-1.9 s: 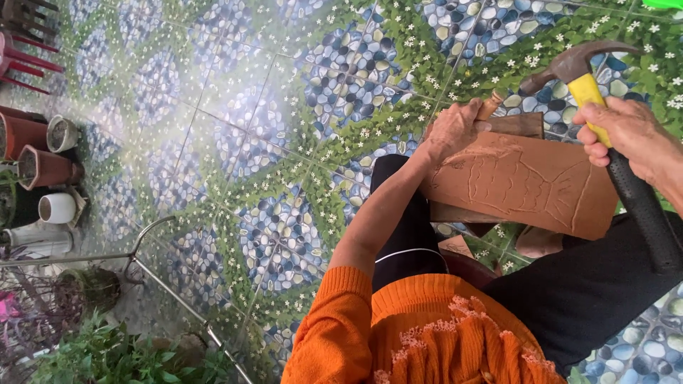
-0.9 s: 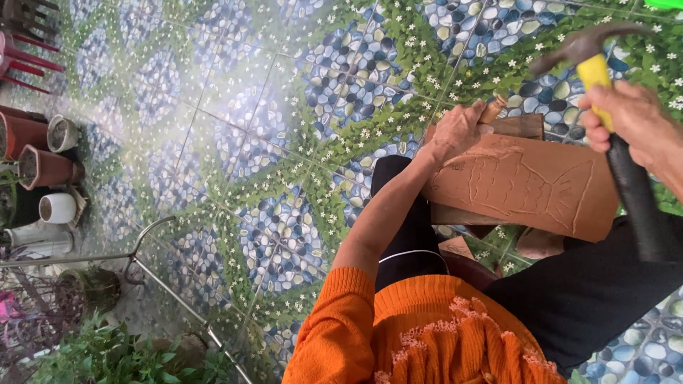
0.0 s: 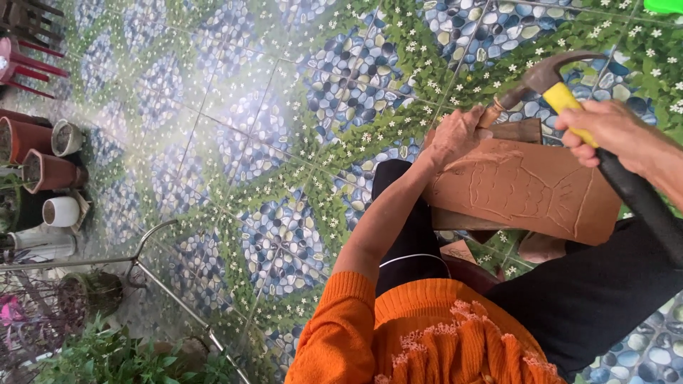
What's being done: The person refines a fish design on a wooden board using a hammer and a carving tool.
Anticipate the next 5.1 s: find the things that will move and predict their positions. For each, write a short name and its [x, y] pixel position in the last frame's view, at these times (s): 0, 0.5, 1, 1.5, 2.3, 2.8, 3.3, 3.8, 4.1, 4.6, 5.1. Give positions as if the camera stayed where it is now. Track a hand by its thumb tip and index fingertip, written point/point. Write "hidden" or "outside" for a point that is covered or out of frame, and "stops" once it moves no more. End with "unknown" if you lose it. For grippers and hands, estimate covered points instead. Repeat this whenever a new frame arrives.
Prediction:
claw hammer with yellow and black handle: [581, 126] [599, 183] [534, 242] [533, 253] [536, 244] [495, 281] [474, 285] [476, 290] [473, 301] [474, 289] [479, 286]
wooden-handled carving chisel: [477, 127] [447, 119] [443, 132] [427, 165] [429, 182] [430, 217] [437, 223] [437, 226] [437, 227] [437, 221] [439, 221]
left hand: [488, 134]/[479, 117] [448, 117]/[469, 101] [443, 134]/[448, 123] [433, 171]/[429, 158] [450, 185]/[440, 176] [441, 220]/[438, 212] [452, 222]/[448, 212] [450, 223]/[448, 218] [449, 229]/[448, 221] [448, 228]/[447, 219] [448, 222]/[448, 213]
right hand: [563, 115]/[558, 127] [589, 173]/[592, 173] [529, 239]/[521, 237] [529, 250]/[521, 247] [527, 246]/[521, 239] [492, 283]/[500, 263] [463, 292]/[468, 275] [462, 300]/[465, 279] [457, 311]/[466, 286] [462, 300]/[467, 280] [466, 296]/[470, 277]

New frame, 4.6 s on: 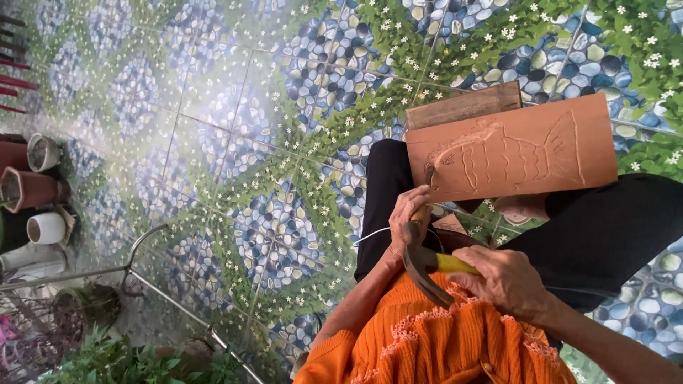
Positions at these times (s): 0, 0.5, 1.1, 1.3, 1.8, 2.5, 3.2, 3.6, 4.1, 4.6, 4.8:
right hand: [452, 278]/[455, 258] [456, 274]/[459, 254] [456, 278]/[462, 262] [458, 282]/[461, 270] [466, 276]/[468, 260] [455, 282]/[461, 266] [458, 271]/[467, 255] [457, 272]/[465, 250] [455, 277]/[460, 253] [457, 272]/[462, 256] [457, 270]/[467, 257]

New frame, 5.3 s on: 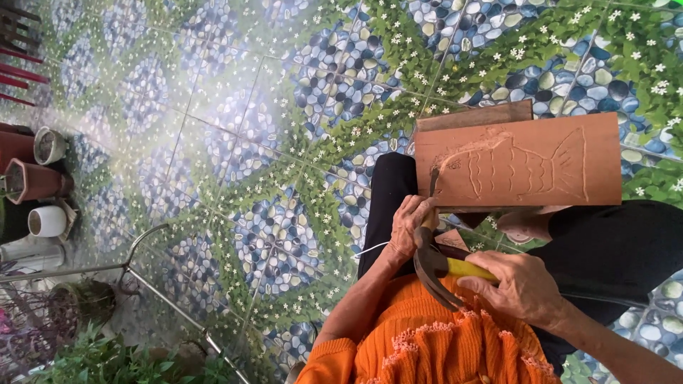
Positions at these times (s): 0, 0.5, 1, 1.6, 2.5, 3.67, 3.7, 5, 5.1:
claw hammer with yellow and black handle: [473, 272] [473, 266] [469, 274] [499, 227] [604, 204] [472, 250] [471, 246] [480, 257] [475, 258]
wooden-handled carving chisel: [429, 205] [430, 202] [428, 202] [428, 199] [422, 191] [427, 187] stops
reddish-brown board with carved fish: [518, 161] [518, 161] [518, 161] [518, 161] [503, 189] [511, 184] stops
left hand: [435, 209]/[437, 207] [437, 212]/[439, 200] [435, 203]/[436, 194] [436, 205]/[436, 192] [429, 203]/[434, 184] [436, 195]/[437, 180] [434, 195]/[438, 179] [434, 201]/[441, 185] [435, 193]/[440, 185]
right hand: [462, 285]/[467, 264] [464, 278]/[471, 265] [461, 280]/[465, 263] [498, 237]/[491, 231] [591, 187]/[596, 186] [455, 256]/[458, 245] [455, 254]/[460, 242] [467, 267]/[472, 251] [460, 267]/[463, 253]

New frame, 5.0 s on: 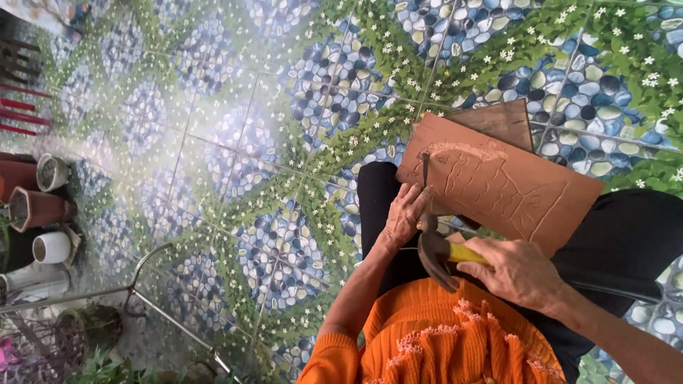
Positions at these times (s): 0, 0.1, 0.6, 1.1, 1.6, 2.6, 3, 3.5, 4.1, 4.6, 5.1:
claw hammer with yellow and black handle: [474, 255] [469, 257] [470, 248] [508, 240] [551, 245] [502, 139] [487, 116] [487, 89] [485, 88] [483, 79] [482, 93]
wooden-handled carving chisel: [425, 192] [423, 189] [425, 187] [403, 174] [394, 150] [424, 132] [427, 128] stops
left hand: [427, 203]/[432, 187] [427, 194]/[431, 186] [429, 200]/[434, 186] [408, 178]/[409, 169] [404, 147]/[404, 144] [437, 136]/[423, 142] [437, 132]/[427, 141] [437, 127]/[430, 132] [433, 130]/[432, 133] stops
right hand: [461, 266]/[466, 250] [454, 267]/[457, 252] [454, 253]/[459, 243] [501, 245]/[498, 232] [548, 234]/[530, 242] [485, 137]/[488, 131] [466, 110]/[484, 120] [465, 80]/[484, 96] [468, 75]/[484, 84] [464, 69]/[483, 76] [464, 83]/[483, 86]

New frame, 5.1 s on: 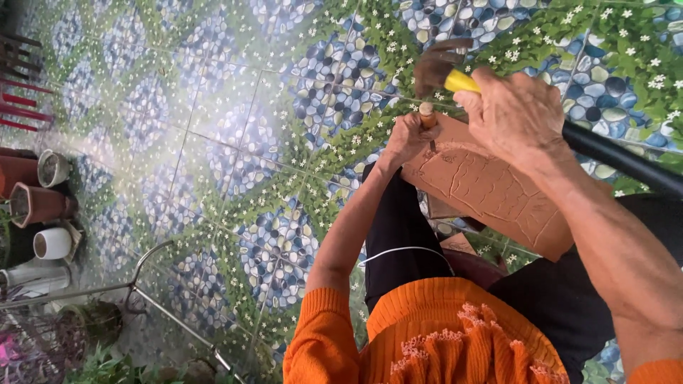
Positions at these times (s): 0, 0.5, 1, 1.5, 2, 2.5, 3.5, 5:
claw hammer with yellow and black handle: [486, 94] [485, 91] [486, 81] [489, 77] [484, 89] [481, 94] [481, 98] [483, 87]
right hand: [467, 84]/[486, 87] [468, 79]/[485, 80] [467, 75]/[487, 77] [469, 71]/[489, 73] [468, 83]/[487, 86] [461, 85]/[483, 84] [458, 91]/[481, 94] [461, 79]/[481, 95]

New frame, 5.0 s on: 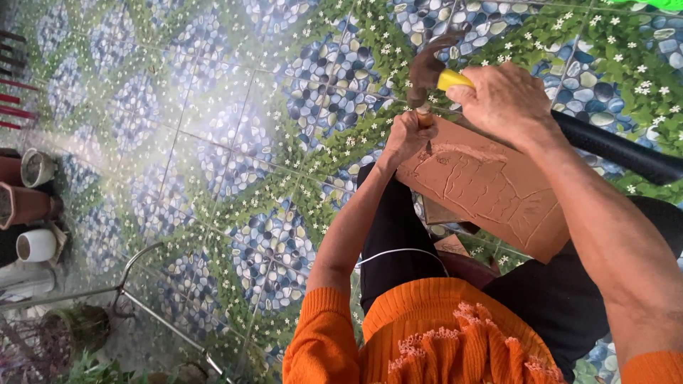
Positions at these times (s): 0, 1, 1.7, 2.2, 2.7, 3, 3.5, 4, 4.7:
claw hammer with yellow and black handle: [478, 91] [478, 87] [514, 77] [512, 93] [524, 83] [527, 83] [539, 92] [536, 96] [540, 107]
wooden-handled carving chisel: [426, 128] [425, 124] [434, 124] [435, 122] [440, 120] [443, 120] [449, 119] stops
left hand: [428, 131]/[430, 132] [427, 128]/[425, 128] [435, 131]/[434, 129] [435, 127]/[439, 115] [437, 122]/[442, 114] [445, 119]/[445, 114] [447, 127]/[451, 105] [445, 130]/[451, 107] [447, 129]/[454, 111]
right hand: [457, 83]/[476, 99] [462, 82]/[478, 86] [489, 65]/[510, 82] [495, 82]/[513, 97] [506, 74]/[524, 92] [509, 76]/[526, 94] [522, 83]/[541, 101] [516, 86]/[537, 106] [530, 95]/[544, 116]

